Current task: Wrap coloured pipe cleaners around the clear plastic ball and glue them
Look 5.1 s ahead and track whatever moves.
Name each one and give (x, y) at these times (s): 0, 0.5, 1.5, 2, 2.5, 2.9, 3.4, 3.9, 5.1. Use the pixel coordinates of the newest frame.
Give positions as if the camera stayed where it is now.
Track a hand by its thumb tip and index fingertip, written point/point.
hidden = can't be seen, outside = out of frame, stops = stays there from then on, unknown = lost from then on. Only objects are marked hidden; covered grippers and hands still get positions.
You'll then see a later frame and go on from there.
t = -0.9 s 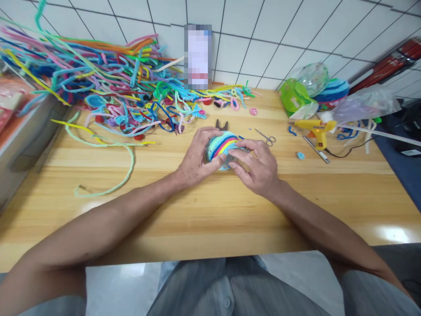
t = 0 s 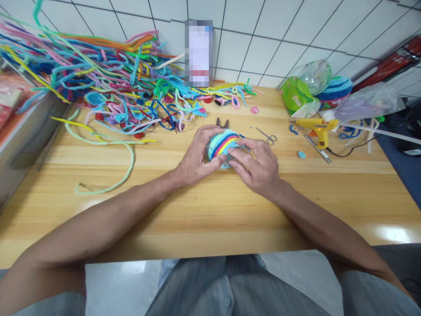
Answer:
left hand: (227, 159)/(226, 133) (226, 157)/(226, 132) (227, 160)/(226, 131) (228, 152)/(228, 128) (225, 155)/(222, 134) (224, 155)/(223, 135) (222, 155)/(221, 134) (221, 157)/(220, 136) (223, 155)/(217, 139)
right hand: (231, 161)/(226, 152) (231, 161)/(224, 152) (228, 162)/(225, 149) (223, 162)/(226, 147) (228, 161)/(227, 147) (230, 158)/(227, 148) (230, 158)/(225, 147) (236, 155)/(225, 149) (238, 155)/(229, 155)

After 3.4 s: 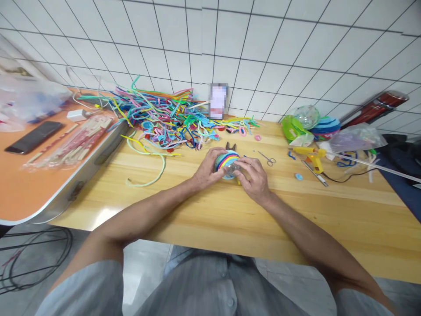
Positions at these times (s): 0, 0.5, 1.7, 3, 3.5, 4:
right hand: (234, 171)/(231, 163) (239, 169)/(231, 164) (240, 169)/(232, 168) (234, 168)/(235, 167) (234, 168)/(236, 166) (236, 168)/(238, 171)

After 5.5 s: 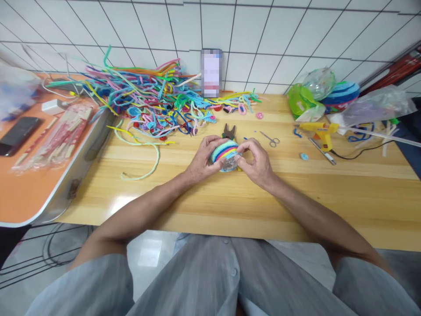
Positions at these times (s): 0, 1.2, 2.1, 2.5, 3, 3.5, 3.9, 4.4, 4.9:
right hand: (236, 155)/(238, 155) (236, 155)/(238, 158) (234, 153)/(238, 157) (232, 153)/(239, 152) (232, 156)/(235, 157) (233, 156)/(236, 160) (232, 157)/(237, 162) (233, 159)/(236, 164) (231, 159)/(232, 162)

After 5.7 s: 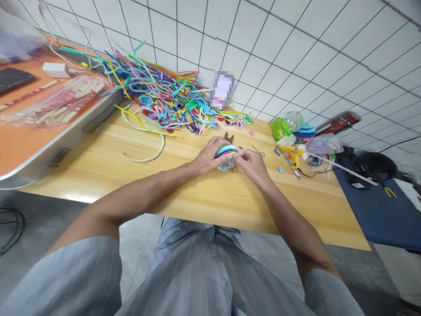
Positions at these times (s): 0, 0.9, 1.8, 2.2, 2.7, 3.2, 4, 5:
right hand: (234, 157)/(236, 162) (231, 153)/(235, 158) (232, 154)/(236, 154) (231, 155)/(236, 150) (230, 154)/(234, 148) (230, 153)/(234, 147) (230, 154)/(234, 145) (231, 158)/(231, 153)

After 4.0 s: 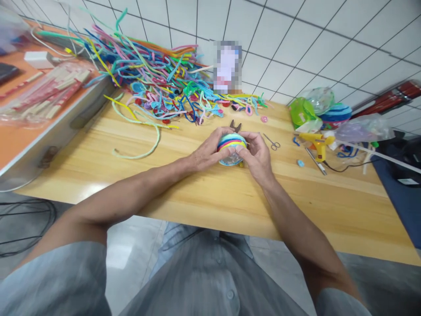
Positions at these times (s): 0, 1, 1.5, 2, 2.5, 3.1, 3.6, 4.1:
left hand: (234, 151)/(234, 135) (232, 151)/(235, 134) (233, 157)/(240, 136) stops
right hand: (234, 147)/(240, 135) (236, 152)/(236, 147) (239, 150)/(241, 150) (238, 148)/(240, 151) (235, 151)/(242, 148) stops

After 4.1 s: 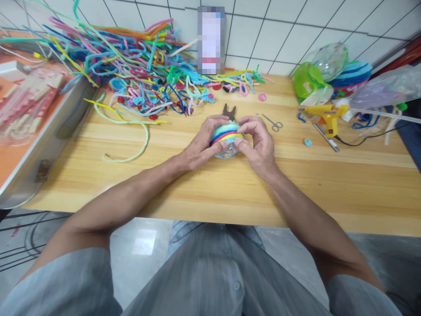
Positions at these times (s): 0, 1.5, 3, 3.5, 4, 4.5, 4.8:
clear plastic ball wrapped in coloured pipe cleaners: (226, 140) (226, 139) (224, 135) (221, 130) (223, 133) stops
left hand: (226, 149)/(230, 125) (227, 146)/(228, 124) (224, 138)/(223, 117) (221, 133)/(218, 113) (224, 139)/(222, 116) stops
right hand: (233, 140)/(236, 135) (229, 140)/(238, 125) (250, 120)/(248, 127) (258, 116)/(254, 126) (256, 117)/(255, 128) (251, 119)/(251, 127) (228, 131)/(228, 134)

